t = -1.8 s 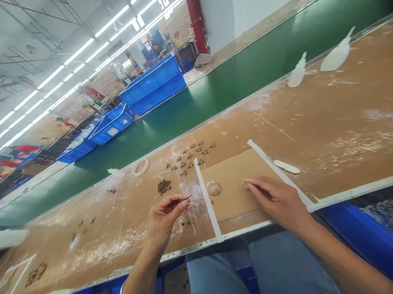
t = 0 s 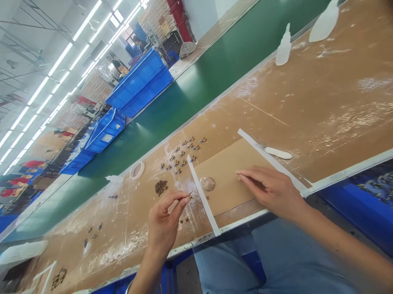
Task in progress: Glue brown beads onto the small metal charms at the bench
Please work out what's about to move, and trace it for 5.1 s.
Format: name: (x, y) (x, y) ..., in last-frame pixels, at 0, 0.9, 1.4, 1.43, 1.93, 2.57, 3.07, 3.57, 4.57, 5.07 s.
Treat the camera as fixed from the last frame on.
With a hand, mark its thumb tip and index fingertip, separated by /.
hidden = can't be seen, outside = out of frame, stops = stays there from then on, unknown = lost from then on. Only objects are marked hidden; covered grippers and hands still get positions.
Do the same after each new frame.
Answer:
small metal charm: (190, 194) (184, 221) (185, 220) (186, 220) (187, 220) (173, 197) (164, 159) stops
brown bead: (181, 221) (181, 221) (187, 222) (187, 222) (182, 211) (175, 198) hidden hidden hidden hidden
left hand: (187, 199)/(189, 198) (179, 227)/(184, 225) (182, 225)/(187, 223) (182, 225)/(187, 223) (184, 224)/(188, 224) (173, 201)/(171, 199) (159, 154)/(159, 154) (155, 196)/(156, 195) (157, 201)/(162, 200) (167, 210)/(173, 212)
right hand: (243, 177)/(235, 176) (241, 180)/(235, 177) (241, 180)/(235, 177) (241, 180)/(235, 176) (242, 180)/(235, 176) (243, 180)/(236, 174) (240, 182)/(233, 178) (240, 189)/(237, 179) (242, 185)/(237, 179) (241, 185)/(237, 179)

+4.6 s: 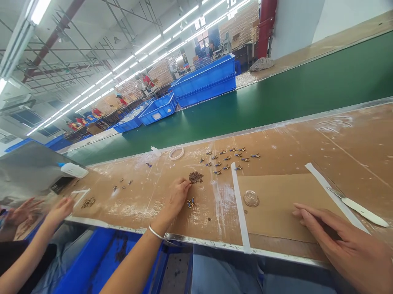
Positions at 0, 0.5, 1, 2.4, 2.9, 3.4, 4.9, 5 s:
small metal charm: hidden hidden hidden (193, 204) (191, 199) (194, 192) (257, 189) (258, 190)
brown bead: hidden (203, 199) hidden (212, 207) stops
left hand: (190, 184)/(193, 186) (199, 197)/(202, 201) (212, 208)/(213, 214) (189, 208)/(192, 202) (188, 201)/(192, 197) (191, 194)/(196, 192) (254, 187)/(254, 190) (256, 188)/(255, 192)
right hand: (302, 216)/(294, 207) (303, 215)/(295, 207) (302, 215)/(295, 205) (305, 218)/(297, 208) (302, 216)/(296, 208) (305, 212)/(295, 205) (316, 208)/(301, 201) (316, 207)/(302, 201)

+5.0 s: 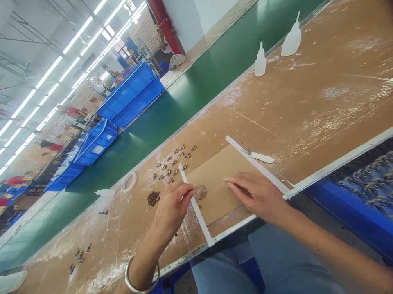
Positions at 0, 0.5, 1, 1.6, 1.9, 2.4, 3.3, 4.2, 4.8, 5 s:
small metal charm: (197, 189) (185, 200) (173, 223) (175, 222) (175, 222) (181, 233) (203, 276) (208, 283) (192, 166) (185, 169)
brown bead: (177, 225) (177, 225) (177, 225) (176, 223) (176, 223) (182, 235) (205, 277) (210, 283) hidden hidden
left hand: (194, 189)/(196, 191) (181, 203)/(184, 206) (169, 228)/(172, 228) (170, 225)/(174, 226) (171, 225)/(175, 226) (175, 222)/(179, 227) outside outside (189, 165)/(189, 165) (178, 171)/(181, 171)
right hand: (232, 182)/(224, 182) (233, 184)/(224, 183) (230, 188)/(224, 186) (231, 187)/(224, 185) (231, 188)/(223, 186) (231, 187)/(224, 185) (213, 278)/(202, 281) (215, 290)/(202, 288) (229, 189)/(224, 185) (231, 191)/(226, 186)

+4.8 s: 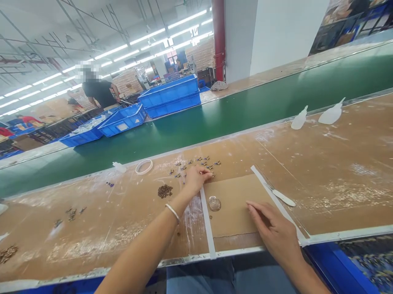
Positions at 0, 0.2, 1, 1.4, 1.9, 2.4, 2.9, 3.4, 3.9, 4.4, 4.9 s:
small metal charm: hidden hidden hidden (165, 223) (211, 197) (220, 193) (227, 195) (227, 198) (183, 229) stops
left hand: (211, 174)/(212, 174) (200, 174)/(203, 176) (161, 225)/(167, 224) (169, 223)/(171, 222) (205, 201)/(203, 200) (212, 193)/(209, 198) (215, 194)/(216, 197) (216, 196)/(217, 201) (176, 233)/(174, 234) stops
right hand: (252, 208)/(246, 204) (253, 211)/(248, 206) (248, 217)/(246, 210) (248, 215)/(244, 209) (251, 211)/(244, 205) (254, 209)/(246, 204) (254, 208)/(247, 204) (254, 209)/(249, 204) (251, 213)/(248, 206) stops

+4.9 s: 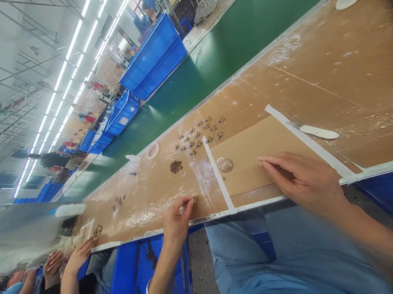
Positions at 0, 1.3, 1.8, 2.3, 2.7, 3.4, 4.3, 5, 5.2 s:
small metal charm: (195, 199) (191, 198) (187, 207) (190, 213) (192, 215) (192, 220) (200, 228) stops
brown bead: (195, 201) (191, 200) (189, 208) (192, 214) (196, 215) (196, 222) (205, 228) stops
left hand: (192, 200)/(193, 201) (191, 198)/(191, 200) (185, 208)/(188, 210) (189, 217)/(190, 216) (188, 224)/(194, 223) (189, 225)/(191, 227) (189, 248)/(202, 242) (197, 238)/(203, 240) (199, 235)/(203, 236)
right hand: (268, 165)/(259, 160) (216, 206)/(209, 208) (193, 209)/(186, 211) (196, 213)/(189, 216) (199, 215)/(194, 220) (202, 220)/(195, 222) (212, 224)/(202, 226) (211, 228)/(200, 231) (210, 228)/(201, 231)

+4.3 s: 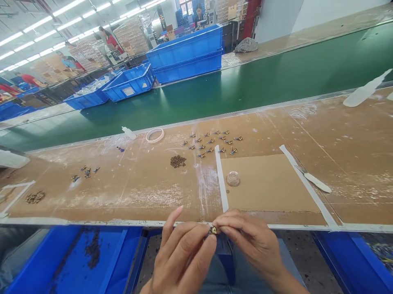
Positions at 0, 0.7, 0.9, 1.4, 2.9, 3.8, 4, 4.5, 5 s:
small metal charm: (213, 229) (214, 230) (214, 230) (204, 212) hidden hidden hidden hidden hidden
brown bead: (214, 230) (215, 232) (215, 232) (205, 214) hidden hidden hidden hidden hidden
brown bead: hidden hidden hidden hidden (173, 168) (194, 190) (195, 194) stops
left hand: (201, 246)/(216, 243) (206, 239)/(216, 242) (207, 236)/(217, 238) (198, 215)/(202, 217) (172, 168)/(175, 169) (194, 189)/(194, 194) (186, 184)/(190, 187) (180, 168)/(183, 169) (181, 165)/(184, 167)
right hand: (223, 228)/(215, 228) (221, 233)/(213, 232) (221, 232)/(213, 232) (232, 228)/(222, 219) (276, 192)/(273, 184) (282, 186)/(272, 182) (282, 188)/(274, 184) stops

